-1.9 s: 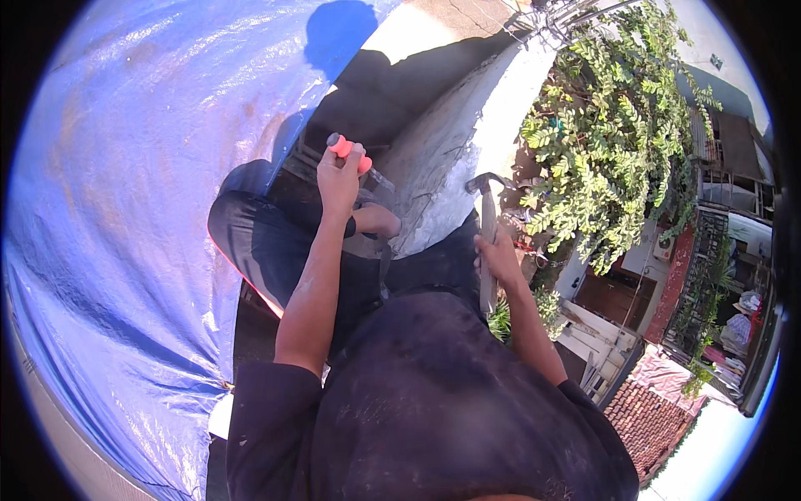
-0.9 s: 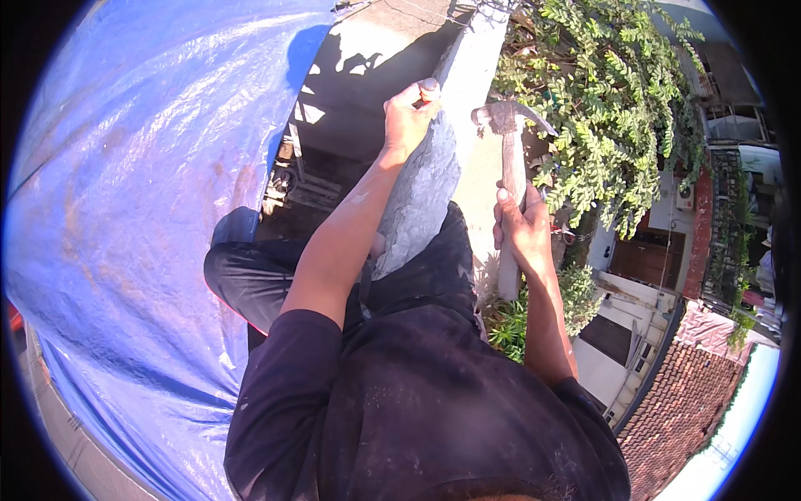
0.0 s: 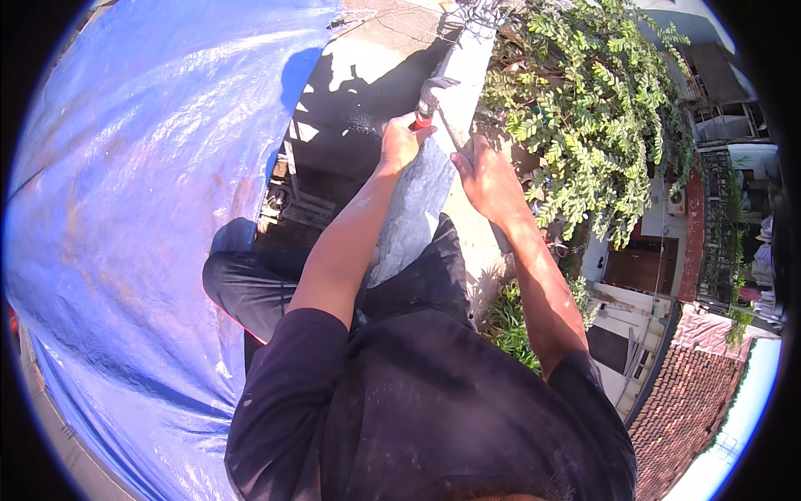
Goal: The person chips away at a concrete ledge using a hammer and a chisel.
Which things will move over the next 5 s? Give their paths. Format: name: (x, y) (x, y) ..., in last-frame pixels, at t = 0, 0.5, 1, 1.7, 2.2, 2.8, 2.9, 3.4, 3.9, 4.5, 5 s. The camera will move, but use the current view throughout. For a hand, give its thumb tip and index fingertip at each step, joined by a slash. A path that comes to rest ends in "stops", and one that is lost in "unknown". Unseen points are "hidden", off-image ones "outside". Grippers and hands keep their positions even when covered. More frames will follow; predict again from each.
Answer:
claw hammer with wooden handle: (453, 132) (498, 124) (438, 86) (447, 97) (441, 56) (474, 77) (465, 80) (415, 39) (406, 97) (422, 83) (424, 74)
chisel with orange-red handle: (422, 125) (396, 115) (408, 116) (425, 117) (404, 114) (382, 135) (388, 124) (390, 121) (405, 113) (413, 116) (412, 118)
left hand: (429, 129)/(426, 119) (407, 111)/(407, 110) (418, 115)/(415, 112) (433, 123)/(428, 112) (417, 116)/(412, 108) (387, 129)/(383, 124) (394, 120)/(394, 117) (400, 116)/(400, 115) (413, 113)/(408, 109) (420, 114)/(411, 107) (421, 124)/(419, 121)
right hand: (459, 155)/(476, 154) (487, 144)/(497, 155) (442, 118)/(467, 108) (451, 131)/(472, 121) (440, 98)/(466, 91) (466, 105)/(491, 118) (462, 108)/(486, 119) (410, 73)/(431, 63) (419, 105)/(438, 95) (428, 95)/(449, 87) (433, 103)/(457, 98)

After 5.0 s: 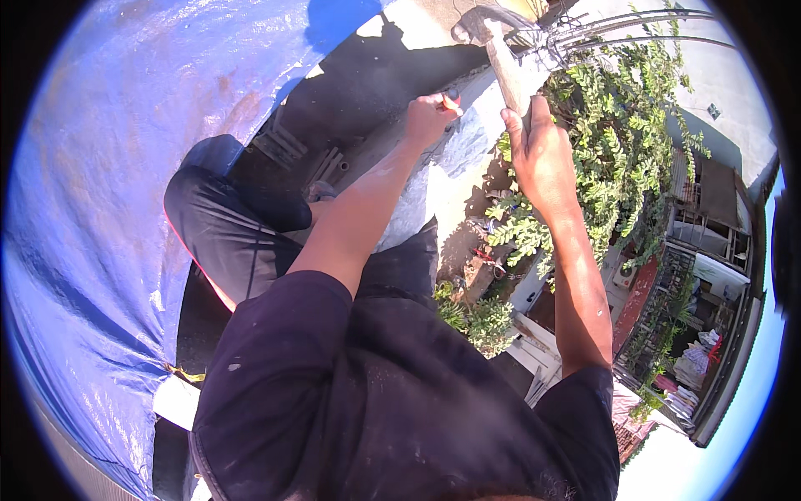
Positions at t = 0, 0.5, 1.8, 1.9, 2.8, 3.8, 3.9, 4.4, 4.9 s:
claw hammer with wooden handle: (511, 83) (538, 69) (495, 138) (518, 111) (490, 113) (482, 113) (493, 112) (516, 77) (530, 85)
chisel with orange-red handle: (449, 106) (449, 107) (467, 128) (451, 115) (453, 112) (455, 114) (454, 116) (443, 113) (450, 115)
left hand: (456, 117)/(455, 112) (457, 111)/(454, 108) (470, 129)/(468, 113) (458, 119)/(456, 108) (455, 118)/(456, 109) (460, 123)/(456, 112) (460, 122)/(456, 111) (448, 120)/(448, 111) (454, 125)/(453, 113)
right hand: (506, 113)/(526, 120) (520, 99)/(537, 108) (495, 154)/(511, 154) (511, 138)/(523, 146) (493, 138)/(507, 140) (494, 139)/(509, 141) (499, 135)/(514, 139) (507, 106)/(525, 112) (515, 114)/(529, 117)

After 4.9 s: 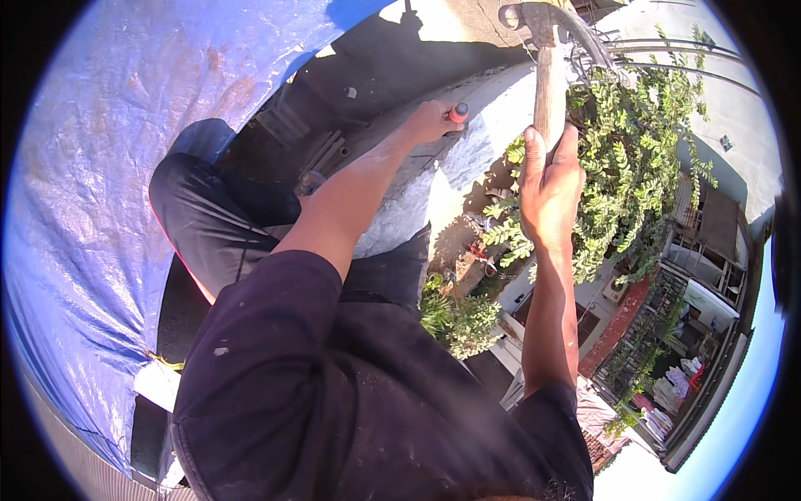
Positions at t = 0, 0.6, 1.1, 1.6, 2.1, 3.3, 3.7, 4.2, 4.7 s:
claw hammer with wooden handle: (549, 103) (584, 139) (517, 149) (510, 95) (507, 104) (500, 112) (482, 124) (489, 130) (464, 143)
chisel with orange-red handle: (456, 116) (422, 109) (435, 110) (448, 107) (443, 114) (428, 117) (436, 118) (434, 123) (429, 134)
left hand: (459, 127)/(459, 115) (433, 105)/(428, 100) (444, 111)/(443, 105) (455, 115)/(453, 108) (451, 124)/(447, 115) (435, 126)/(431, 117) (446, 136)/(440, 124) (440, 130)/(436, 120) (435, 138)/(431, 127)
right hand: (528, 133)/(543, 136) (560, 160)/(555, 169) (504, 179)/(502, 184) (500, 126)/(517, 122) (497, 132)/(514, 132) (492, 145)/(508, 144) (477, 154)/(498, 154) (469, 156)/(487, 158) (468, 162)/(486, 164)

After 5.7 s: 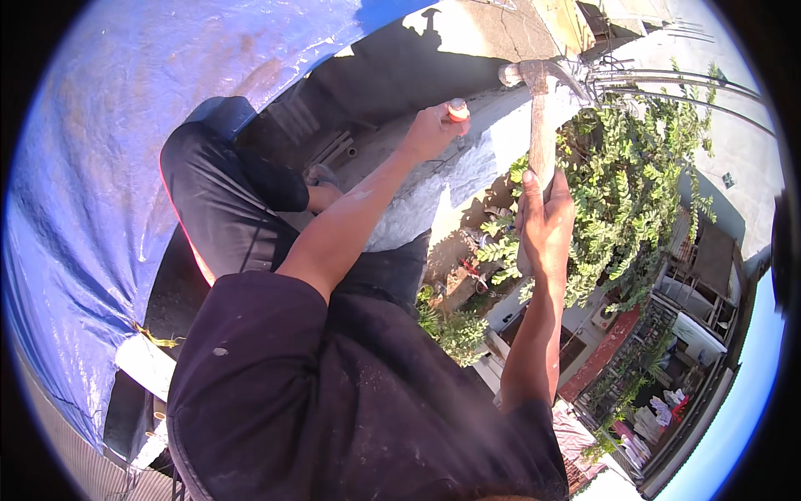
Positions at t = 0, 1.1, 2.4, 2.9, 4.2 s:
claw hammer with wooden handle: (542, 144) (523, 96) (527, 104) (542, 110) (556, 96)
left hand: (463, 124)/(464, 118) (463, 120)/(460, 115) (464, 126)/(461, 119) (448, 117)/(446, 112) (470, 127)/(466, 119)
right hand: (529, 173)/(531, 180) (509, 128)/(527, 138) (514, 135)/(528, 145) (531, 138)/(540, 149) (542, 125)/(554, 141)

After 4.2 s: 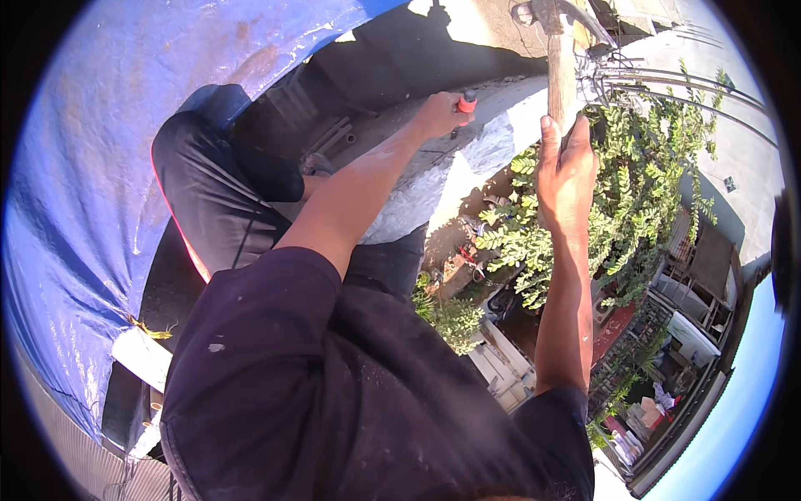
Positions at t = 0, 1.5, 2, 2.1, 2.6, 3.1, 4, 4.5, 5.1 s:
claw hammer with wooden handle: (562, 90) (549, 94) (528, 141) (539, 139) (513, 131) (469, 106) (480, 129) (518, 181) (492, 212)
chisel with orange-red handle: (463, 108) (456, 111) (396, 122) (400, 121) (431, 114) (439, 116) (445, 119) (353, 99) (336, 108)
left hand: (471, 117)/(467, 109) (462, 122)/(459, 110) (405, 128)/(401, 122) (406, 115)/(404, 111) (434, 116)/(435, 111) (447, 121)/(445, 114) (448, 131)/(447, 122) (355, 89)/(349, 91) (327, 82)/(332, 86)
right hand: (546, 119)/(557, 137) (532, 126)/(546, 133) (518, 167)/(522, 177) (525, 165)/(524, 176) (504, 161)/(512, 164) (477, 126)/(495, 120) (481, 159)/(501, 160) (503, 203)/(501, 212) (479, 230)/(496, 235)

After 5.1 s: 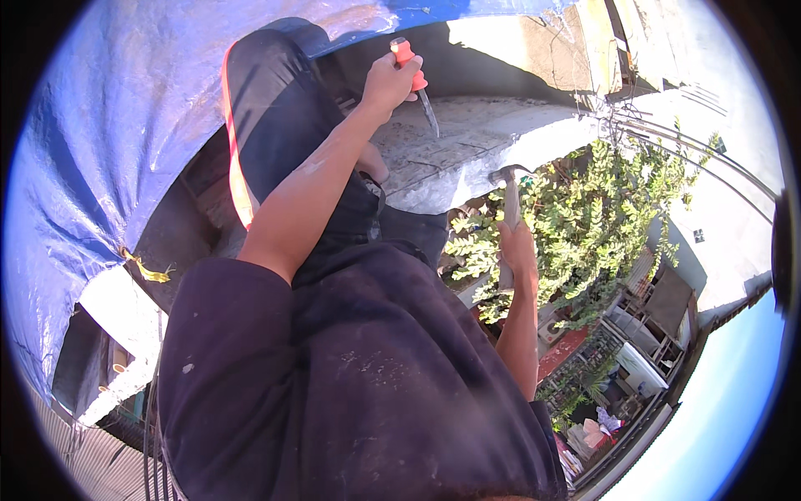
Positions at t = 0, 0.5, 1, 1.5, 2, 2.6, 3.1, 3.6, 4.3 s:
claw hammer with wooden handle: (512, 210) (509, 199) (501, 196) (506, 191) (508, 186) (506, 188) (522, 207) (522, 195) (525, 194)
chisel with orange-red handle: (417, 83) (373, 52) (369, 56) (370, 61) (367, 73) (274, 2) (216, 202) hidden hidden
left hand: (421, 58)/(417, 63) (357, 24)/(363, 32) (351, 24)/(359, 34) (353, 23)/(364, 38) (368, 38)/(368, 52) outside (231, 199)/(221, 205) (249, 248)/(249, 237) (255, 249)/(254, 245)
right hand: (499, 222)/(509, 231) (497, 217)/(508, 222) (490, 210)/(499, 209) (497, 201)/(498, 205) (500, 200)/(501, 204) (498, 204)/(504, 192) (513, 213)/(516, 222) (516, 207)/(524, 216) (519, 201)/(526, 211)

